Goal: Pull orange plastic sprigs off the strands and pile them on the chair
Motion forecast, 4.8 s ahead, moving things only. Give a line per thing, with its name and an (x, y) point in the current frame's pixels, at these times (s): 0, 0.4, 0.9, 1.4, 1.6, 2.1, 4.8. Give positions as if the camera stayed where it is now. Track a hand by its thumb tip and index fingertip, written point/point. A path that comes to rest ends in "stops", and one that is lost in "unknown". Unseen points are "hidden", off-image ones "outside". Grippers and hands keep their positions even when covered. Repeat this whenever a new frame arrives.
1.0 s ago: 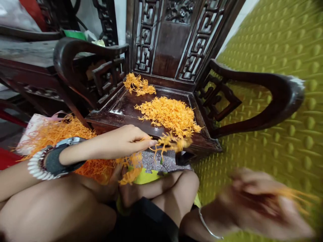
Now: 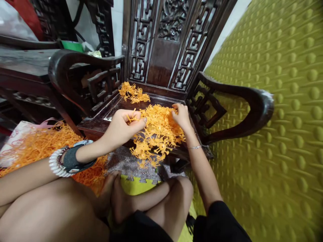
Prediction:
orange plastic strand with sprigs: (150, 140) (148, 144) (146, 167) (141, 163) (142, 162) (131, 191) (130, 159)
left hand: (144, 122)/(128, 126) (143, 130)/(130, 136) (158, 141)/(139, 155) (152, 137)/(137, 153) (155, 135)/(140, 153) (149, 153)/(126, 165) (134, 110)/(129, 144)
right hand: (173, 111)/(171, 108) (176, 109)/(175, 108) (169, 130)/(169, 146) (162, 135)/(157, 149) (167, 130)/(161, 144) (238, 157)/(223, 168) unknown

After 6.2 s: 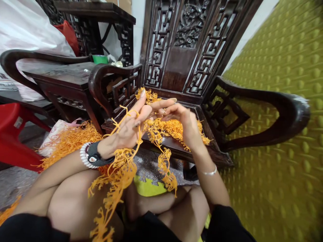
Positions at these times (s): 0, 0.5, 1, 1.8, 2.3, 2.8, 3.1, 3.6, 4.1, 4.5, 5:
orange plastic strand with sprigs: (129, 156) (143, 164) (174, 163) (158, 169) (172, 178) (168, 178) (165, 171) (159, 181) (173, 200) (180, 200) (162, 176)
left hand: (147, 110)/(157, 101) (166, 120)/(170, 121) (179, 149)/(173, 147) (169, 150)/(165, 150) unknown
right hand: (185, 109)/(164, 115) (166, 130)/(164, 137) (181, 133)/(182, 147) (175, 141)/(175, 159) (185, 135)/(177, 148) (182, 132)/(176, 143) (175, 137)/(174, 150) (189, 156)/(190, 167) (226, 190)/(219, 205) (227, 181)/(221, 198) outside

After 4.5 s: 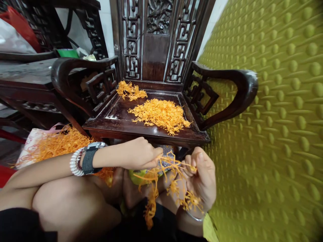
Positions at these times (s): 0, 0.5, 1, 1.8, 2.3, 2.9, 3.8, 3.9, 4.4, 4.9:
orange plastic strand with sprigs: (161, 176) (143, 159) (143, 148) (136, 154) (136, 169) (133, 142) (149, 162) (150, 163) (145, 148) (146, 145)
left hand: (159, 160)/(152, 159) (148, 146)/(138, 154) (149, 130)/(146, 144) (152, 133)/(143, 145) (146, 158)/(131, 168) (138, 122)/(133, 135) (163, 154)/(155, 165) (162, 159)/(159, 162) (164, 138)/(163, 136) (166, 136)/(161, 136)
right hand: (195, 151)/(193, 166) (286, 183)/(248, 190) (174, 168)/(171, 161) (160, 138)/(156, 142) (192, 164)/(195, 183) (169, 137)/(167, 134) (183, 114)/(180, 114) (181, 115)/(174, 116) (187, 121)/(175, 123) (161, 123)/(169, 118)

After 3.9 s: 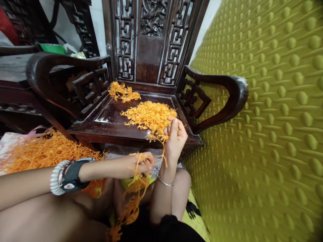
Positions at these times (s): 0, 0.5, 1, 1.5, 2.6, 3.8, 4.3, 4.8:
orange plastic strand with sprigs: (142, 171) (138, 155) (138, 152) (140, 152) (130, 168) (126, 159) (134, 159) (136, 178)
left hand: (156, 167)/(153, 169) (158, 143)/(157, 141) (160, 142)/(154, 142) (153, 141)/(149, 145) (162, 141)/(153, 150) (150, 136)/(146, 150) (148, 153)/(136, 163) (150, 181)/(146, 185)
right hand: (175, 119)/(168, 120) (182, 126)/(169, 127) (155, 128)/(163, 122) (166, 126)/(158, 139) unknown

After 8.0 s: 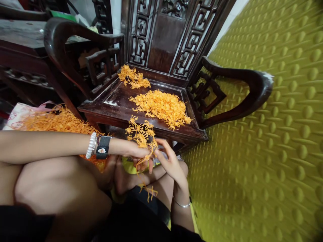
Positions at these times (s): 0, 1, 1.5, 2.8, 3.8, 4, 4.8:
orange plastic strand with sprigs: (144, 145) (156, 137) (156, 124) (97, 58) (90, 57) (93, 60) (130, 113)
left hand: (158, 158)/(149, 173) (166, 129)/(161, 136) (159, 118)/(154, 127) (128, 45)/(112, 71) (114, 64)/(109, 66) (114, 64)/(110, 71) (130, 94)/(117, 103)
right hand: (155, 150)/(154, 139) (167, 140)/(163, 142) (164, 129)/(160, 130) (146, 161)/(144, 165) (148, 107)/(150, 105) (141, 120)/(143, 108) (173, 123)/(167, 139)

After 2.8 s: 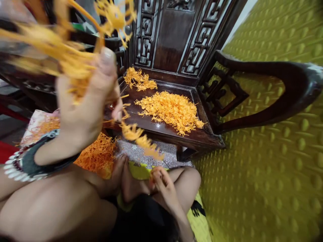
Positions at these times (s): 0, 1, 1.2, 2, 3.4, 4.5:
orange plastic strand with sprigs: (83, 71) (82, 68) (86, 71) (132, 123) (124, 110) (120, 110)
left hand: (118, 51)/(105, 82) (111, 73)/(104, 76) (110, 72)/(105, 81) (133, 102)/(117, 114) (114, 83)/(103, 98) (107, 77)/(95, 97)
right hand: (153, 174)/(151, 177) (154, 113)/(157, 110) (146, 130)/(148, 115) (182, 133)/(175, 151) (180, 104)/(165, 112) (270, 175)/(256, 175)

